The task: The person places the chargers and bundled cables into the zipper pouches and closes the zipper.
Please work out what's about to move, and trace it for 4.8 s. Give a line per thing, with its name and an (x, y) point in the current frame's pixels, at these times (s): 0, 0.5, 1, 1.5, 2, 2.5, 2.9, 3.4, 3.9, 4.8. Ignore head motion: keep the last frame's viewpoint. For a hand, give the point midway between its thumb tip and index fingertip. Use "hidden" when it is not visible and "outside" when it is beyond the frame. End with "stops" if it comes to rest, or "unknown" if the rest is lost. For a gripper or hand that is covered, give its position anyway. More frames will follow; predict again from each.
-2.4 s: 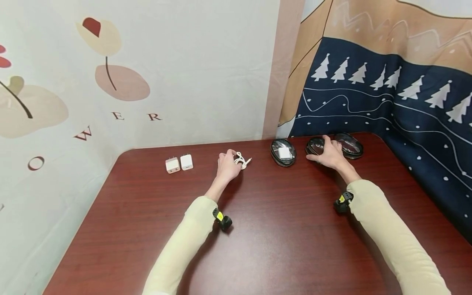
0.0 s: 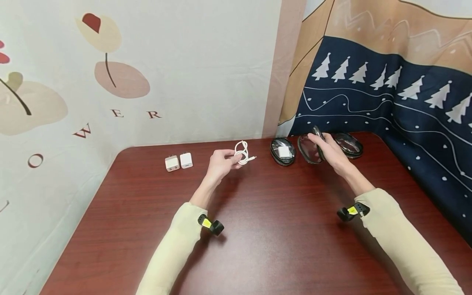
coiled white cable: (243, 153) (252, 153) (260, 157) (262, 161) (260, 161) (260, 161) (262, 161) (266, 160) (268, 161) (274, 165)
black zipper pouch with clear lid: (312, 147) (293, 155) (278, 161) (269, 162) (265, 161) (266, 161) (266, 161) (269, 160) (272, 160) (276, 164)
left hand: (235, 155) (244, 155) (252, 157) (253, 158) (252, 158) (251, 157) (249, 155) (239, 152) (223, 154) (189, 154)
right hand: (309, 133) (289, 141) (271, 146) (264, 145) (260, 144) (258, 147) (260, 147) (267, 143) (270, 144) (273, 149)

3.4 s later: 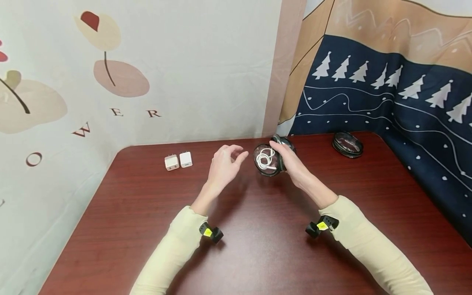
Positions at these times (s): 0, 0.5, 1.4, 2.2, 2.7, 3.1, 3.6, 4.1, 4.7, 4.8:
coiled white cable: (265, 160) (268, 161) (273, 165) (272, 166) (271, 166) (268, 164) (264, 164) (258, 164) (255, 167) (255, 167)
black zipper pouch with clear lid: (269, 159) (271, 160) (276, 164) (275, 165) (274, 164) (271, 163) (268, 163) (261, 163) (258, 167) (258, 167)
white square charger: (186, 159) (186, 159) (186, 159) (188, 161) (190, 161) (197, 157) (210, 157) (226, 159) (242, 163) (244, 163)
left hand: (239, 152) (222, 153) (189, 153) (182, 159) (184, 162) (192, 158) (206, 159) (223, 161) (239, 165) (240, 165)
right hand: (267, 142) (269, 143) (273, 149) (270, 149) (270, 148) (267, 147) (265, 146) (257, 148) (249, 152) (248, 152)

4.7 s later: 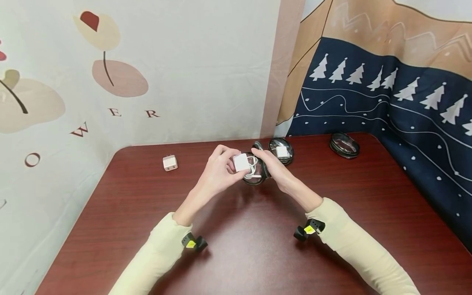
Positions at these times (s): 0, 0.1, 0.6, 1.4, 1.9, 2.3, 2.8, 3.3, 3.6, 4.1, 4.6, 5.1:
black zipper pouch with clear lid: (256, 167) (256, 167) (254, 167) (252, 167) (252, 169) (254, 168) (254, 166) (250, 166) (248, 168) (244, 167) stops
white square charger: (241, 162) (243, 162) (249, 166) (254, 167) (253, 168) (255, 170) (257, 165) (254, 167) (250, 167) (245, 166) (242, 165) (241, 169)
right hand: (247, 152) (246, 153) (243, 153) (246, 153) (246, 153) (242, 157) (242, 162) (242, 162) (246, 155) (246, 158) (249, 156) (250, 161)

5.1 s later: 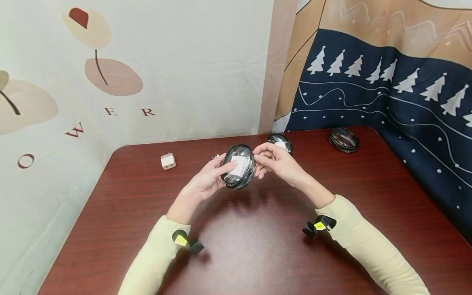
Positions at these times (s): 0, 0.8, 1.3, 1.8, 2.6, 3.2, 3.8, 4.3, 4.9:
black zipper pouch with clear lid: (238, 166) (237, 171) (239, 175) (247, 184) (246, 164) (243, 158) (248, 170) (249, 177) (248, 165)
white square charger: (239, 166) (237, 171) (242, 177) (248, 188) (249, 167) (243, 161) (247, 173) (249, 179) (245, 169)
left hand: (232, 160) (231, 167) (235, 175) (243, 185) (242, 162) (239, 158) (245, 172) (246, 182) (241, 167)
right hand: (248, 158) (251, 169) (253, 165) (252, 177) (260, 158) (259, 153) (256, 159) (255, 166) (263, 157)

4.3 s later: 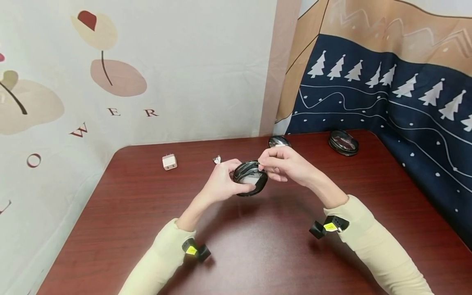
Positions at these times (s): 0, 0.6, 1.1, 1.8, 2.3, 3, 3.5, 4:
black zipper pouch with clear lid: (249, 178) (248, 166) (246, 168) (251, 173) (253, 174) (254, 167) (263, 147) (278, 135)
white square charger: (249, 180) (246, 170) hidden hidden hidden (254, 169) (264, 147) (278, 134)
left hand: (246, 183) (242, 168) (241, 171) (243, 175) (245, 175) (247, 163) (247, 142) (257, 136)
right hand: (255, 167) (264, 158) (262, 163) (255, 172) (261, 173) (261, 164) (273, 147) (287, 135)

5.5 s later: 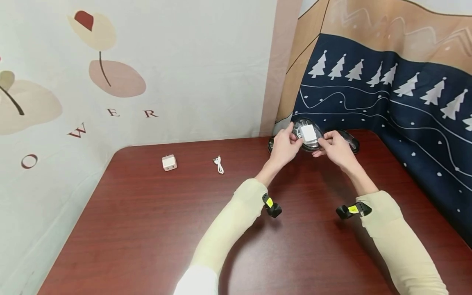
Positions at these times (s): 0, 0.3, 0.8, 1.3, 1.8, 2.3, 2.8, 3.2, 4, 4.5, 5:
black zipper pouch with clear lid: (308, 134) (312, 136) (316, 142) (316, 146) stops
white square charger: (308, 134) (313, 134) (316, 140) (316, 144) stops
left hand: (291, 130) (296, 132) (305, 145) (307, 154) (307, 150) (299, 147) (278, 145) (256, 145) (220, 154) (211, 161) (207, 167)
right hand: (315, 138) (320, 139) (321, 146) (322, 150) (325, 147) (335, 132) (336, 132) (333, 134) (337, 138) (340, 144) (345, 139)

